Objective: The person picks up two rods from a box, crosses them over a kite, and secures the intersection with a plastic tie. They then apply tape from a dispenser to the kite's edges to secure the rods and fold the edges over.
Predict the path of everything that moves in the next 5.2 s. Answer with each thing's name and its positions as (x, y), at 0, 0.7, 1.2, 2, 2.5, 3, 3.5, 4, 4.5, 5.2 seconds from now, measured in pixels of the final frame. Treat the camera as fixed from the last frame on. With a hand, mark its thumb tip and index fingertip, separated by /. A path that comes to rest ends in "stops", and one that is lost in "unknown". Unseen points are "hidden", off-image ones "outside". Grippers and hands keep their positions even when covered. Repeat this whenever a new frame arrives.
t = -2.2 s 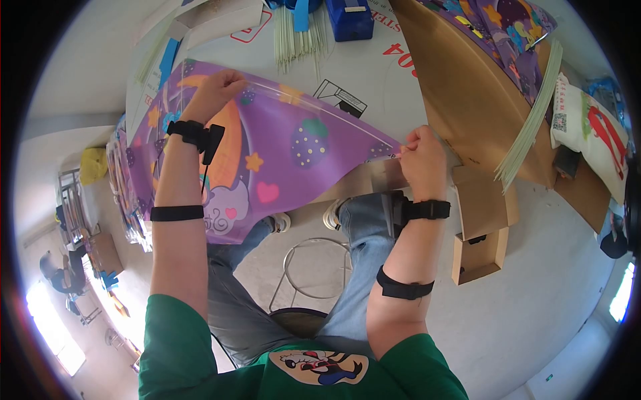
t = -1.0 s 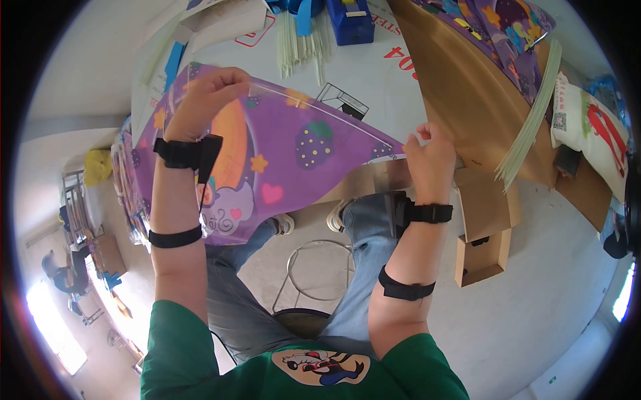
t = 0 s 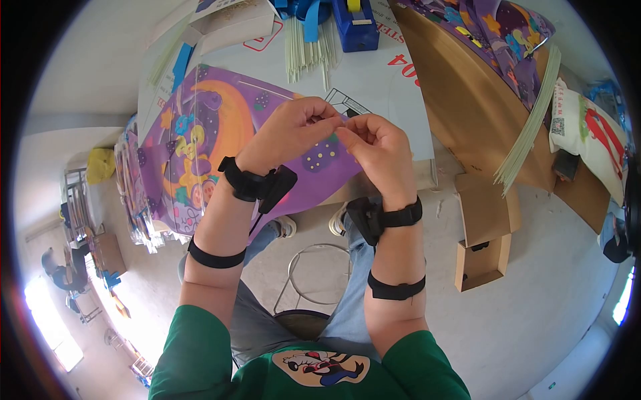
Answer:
purple cartoon kite: (240, 150) (240, 150) (235, 155) (250, 156) (254, 155) stops
long clear tape strip: (340, 122) (329, 114) (350, 126) (359, 129) (361, 130) (361, 129) (361, 130) (360, 129) (360, 128) (366, 132)
left hand: (335, 122)/(335, 124) (298, 115)/(298, 89) (310, 135)/(314, 103) (313, 142)/(321, 109) (314, 143)/(321, 108) unknown
right hand: (342, 132)/(345, 133) (359, 122)/(358, 128) (390, 140)/(391, 148) (400, 153)/(404, 159) (402, 151)/(406, 159) (401, 151)/(405, 158) (401, 153)/(405, 158) (401, 152)/(405, 157) (400, 152)/(405, 157) (405, 155)/(410, 154)

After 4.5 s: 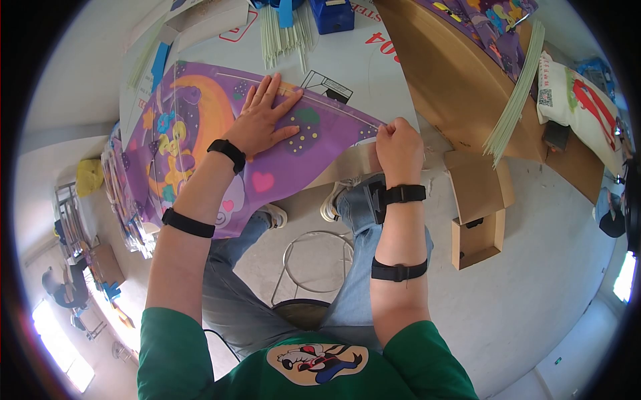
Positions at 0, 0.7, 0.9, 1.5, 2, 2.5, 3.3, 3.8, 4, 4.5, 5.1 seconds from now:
short clear tape piece: hidden hidden hidden hidden hidden hidden hidden hidden (333, 10) (335, 12) (263, 75)
right hand: (384, 128)/(389, 133) (389, 131)/(394, 130) (391, 130)/(394, 129) (417, 110)/(419, 112) (427, 105)/(429, 108) (432, 96)/(432, 99) (394, 79)/(395, 79) (386, 79)/(387, 78) (386, 78)/(386, 78) (384, 79)/(383, 79) (372, 78)/(371, 81)

